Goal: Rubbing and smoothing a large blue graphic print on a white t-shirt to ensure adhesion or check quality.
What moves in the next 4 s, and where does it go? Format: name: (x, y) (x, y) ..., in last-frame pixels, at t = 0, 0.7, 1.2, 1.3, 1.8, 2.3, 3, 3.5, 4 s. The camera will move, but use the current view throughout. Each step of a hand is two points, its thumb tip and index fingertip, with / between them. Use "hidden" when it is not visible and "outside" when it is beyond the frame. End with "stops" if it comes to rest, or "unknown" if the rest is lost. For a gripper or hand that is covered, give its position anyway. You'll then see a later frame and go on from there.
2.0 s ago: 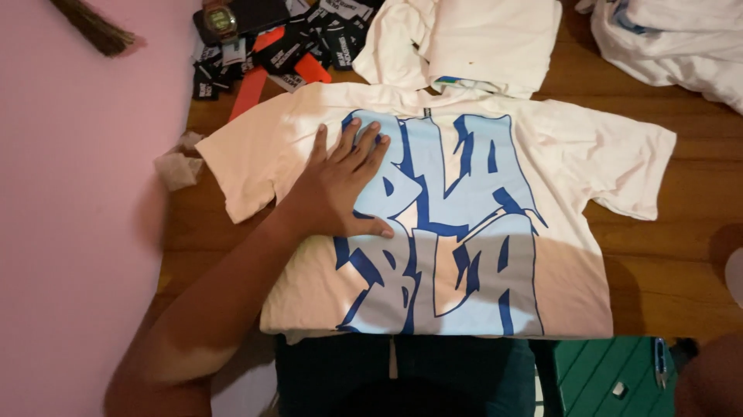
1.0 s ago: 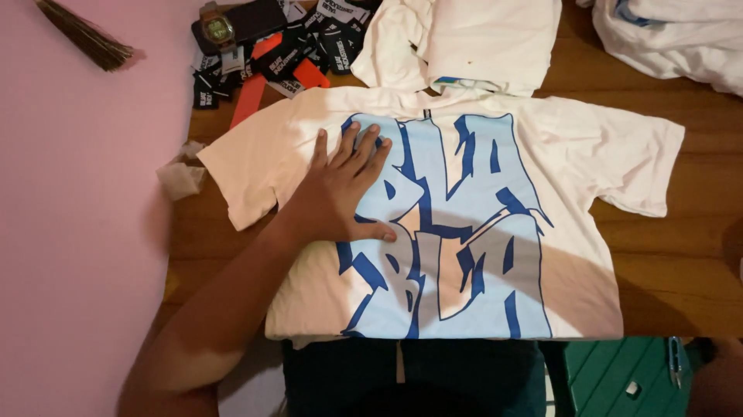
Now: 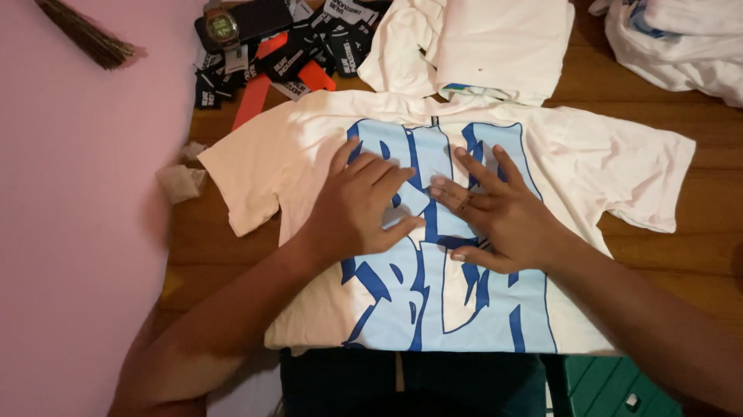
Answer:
loop of clear adhesive tape: (449, 195) (465, 173) (458, 183) (452, 195) (452, 201) (450, 193) (463, 177) (493, 159) (462, 216)
left hand: (425, 219)/(412, 175) (447, 246)/(444, 148) (446, 245)/(444, 147) (447, 244)/(443, 147) (446, 242)/(443, 148) (448, 243)/(442, 148) (448, 244)/(436, 142) (448, 245)/(437, 144) (456, 262)/(467, 162)
right hand: (451, 254)/(432, 191) (479, 234)/(454, 170) (465, 247)/(448, 176) (463, 258)/(440, 193) (469, 250)/(437, 194) (456, 243)/(436, 183) (469, 235)/(455, 166) (507, 205)/(489, 151) (474, 276)/(447, 217)

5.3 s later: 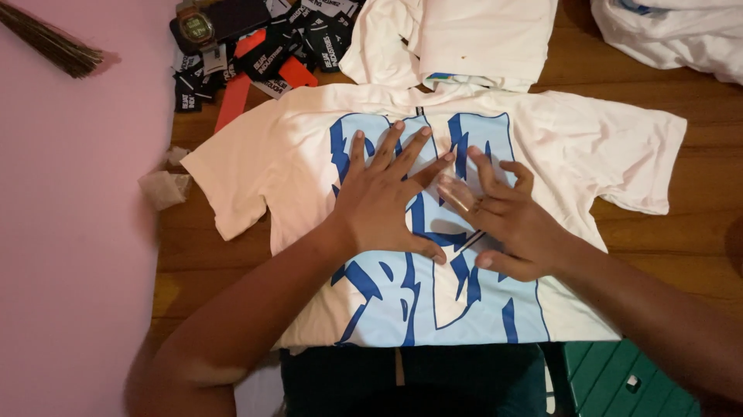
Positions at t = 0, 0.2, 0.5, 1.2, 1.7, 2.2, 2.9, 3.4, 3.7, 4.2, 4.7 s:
loop of clear adhesive tape: (457, 195) (439, 221) (452, 205) (458, 195) (469, 198) (497, 161) (456, 205) (465, 200) (456, 209) (464, 202) (467, 195)
left hand: (444, 259)/(452, 151) (443, 259)/(452, 153) (443, 259)/(452, 153) (443, 260)/(453, 153) (444, 260)/(451, 153) (433, 261)/(440, 155) (453, 252)/(460, 153) (452, 252)/(458, 153) (452, 250)/(460, 153) (451, 252)/(457, 151) (456, 235)/(456, 152)
right hand: (477, 258)/(448, 187) (456, 278)/(424, 220) (473, 265)/(441, 198) (478, 257)/(445, 192) (481, 254)/(454, 193) (495, 226)/(484, 167) (467, 279)/(439, 205) (469, 252)/(449, 196) (466, 267)/(440, 205) (466, 257)/(446, 199) (466, 253)/(452, 190)

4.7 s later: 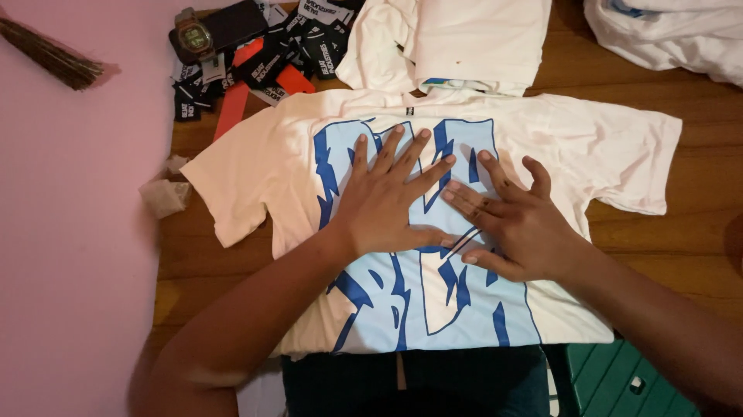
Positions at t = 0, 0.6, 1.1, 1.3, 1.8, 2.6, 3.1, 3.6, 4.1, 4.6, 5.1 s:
loop of clear adhesive tape: (463, 199) (498, 169) (551, 148) (519, 166) (516, 170) (511, 193) (513, 194) (503, 202) (544, 159) (539, 165) (514, 207)
left hand: (453, 239)/(451, 157) (451, 247)/(451, 154) (450, 247)/(450, 154) (451, 248)/(450, 155) (459, 223)/(447, 199) (497, 241)/(497, 147) (495, 242)/(497, 147) (493, 240)/(496, 147) (499, 239)/(509, 155) (515, 246)/(516, 158) (511, 244)/(515, 157)
right hand: (464, 256)/(448, 194) (484, 228)/(483, 160) (526, 208)/(535, 142) (507, 250)/(508, 169) (507, 264)/(506, 159) (515, 261)/(496, 189) (521, 257)/(500, 187) (509, 262)/(486, 200) (520, 231)/(535, 154) (518, 243)/(524, 163) (523, 272)/(500, 205)

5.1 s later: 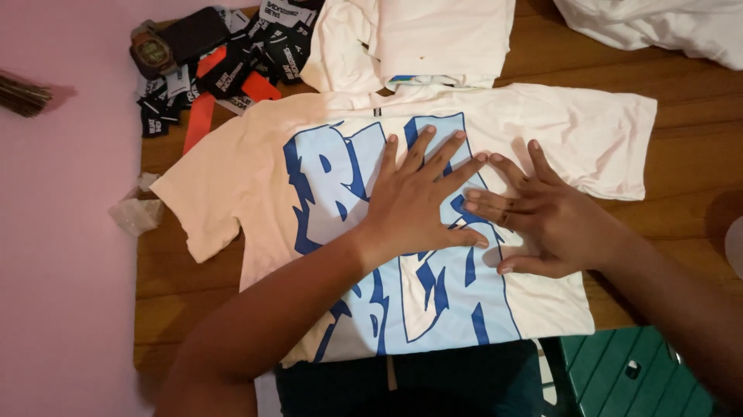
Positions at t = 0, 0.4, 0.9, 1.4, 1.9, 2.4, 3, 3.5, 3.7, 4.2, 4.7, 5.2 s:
loop of clear adhesive tape: (485, 205) (487, 207) (487, 207) (493, 208) (495, 207) (501, 204) (510, 204) (503, 207) (501, 202) (499, 194) (489, 215) (506, 196)
right hand: (498, 270)/(470, 203) (495, 266)/(471, 203) (494, 266)/(471, 204) (504, 272)/(477, 207) (507, 262)/(478, 206) (514, 258)/(486, 204) (525, 255)/(494, 207) (517, 254)/(485, 206) (511, 250)/(486, 198) (506, 241)/(482, 186) (505, 259)/(471, 218) (514, 254)/(491, 197)

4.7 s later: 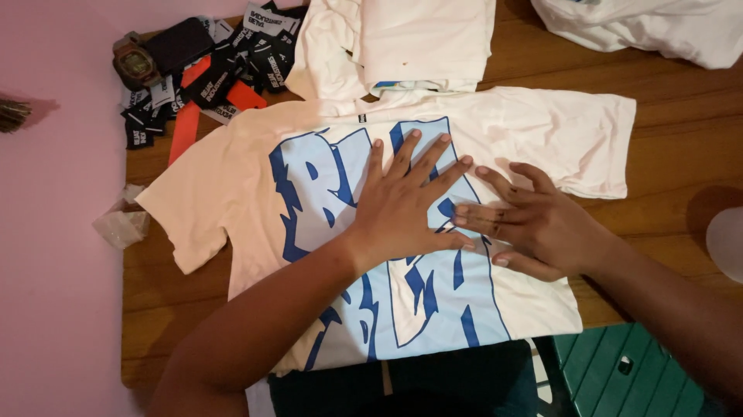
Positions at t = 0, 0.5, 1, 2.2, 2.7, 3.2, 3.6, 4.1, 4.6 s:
loop of clear adhesive tape: (476, 217) (491, 198) (497, 196) (493, 185) (474, 206) (472, 217) (470, 215) (474, 202) (482, 196)
right hand: (493, 260)/(459, 220) (502, 255)/(477, 199) (501, 252)/(480, 194) (492, 251)/(479, 180) (488, 255)/(459, 204) (493, 263)/(457, 219) (489, 257)/(457, 220) (488, 254)/(461, 202) (490, 242)/(466, 189)

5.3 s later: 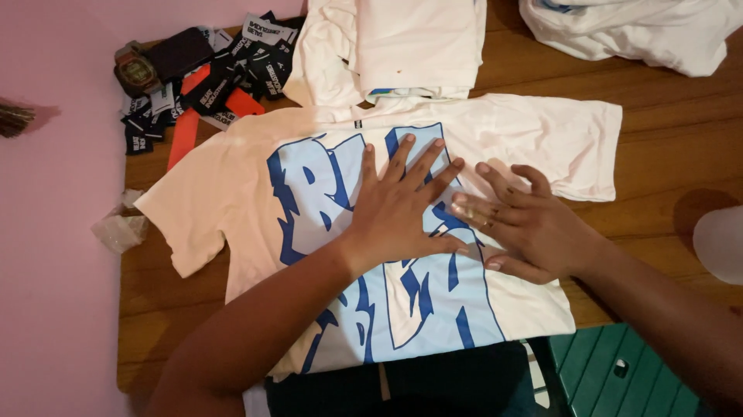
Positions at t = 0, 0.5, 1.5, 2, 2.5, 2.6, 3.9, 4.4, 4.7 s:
loop of clear adhesive tape: (471, 210) (465, 217) (469, 209) (471, 215) (482, 207) (483, 204) (521, 172) (418, 206) (418, 206)
left hand: (469, 249)/(462, 158) (468, 248)/(462, 160) (468, 246)/(462, 160) (469, 247)/(463, 160) (469, 248)/(462, 160) (470, 248)/(463, 159) (417, 225)/(394, 194) (406, 263)/(401, 169) (411, 269)/(403, 174)
right hand: (487, 262)/(458, 208) (482, 269)/(452, 218) (483, 258)/(453, 207) (488, 268)/(457, 215) (496, 264)/(470, 205) (494, 264)/(467, 207) (527, 199)/(506, 141) (429, 254)/(400, 204) (428, 256)/(401, 206)

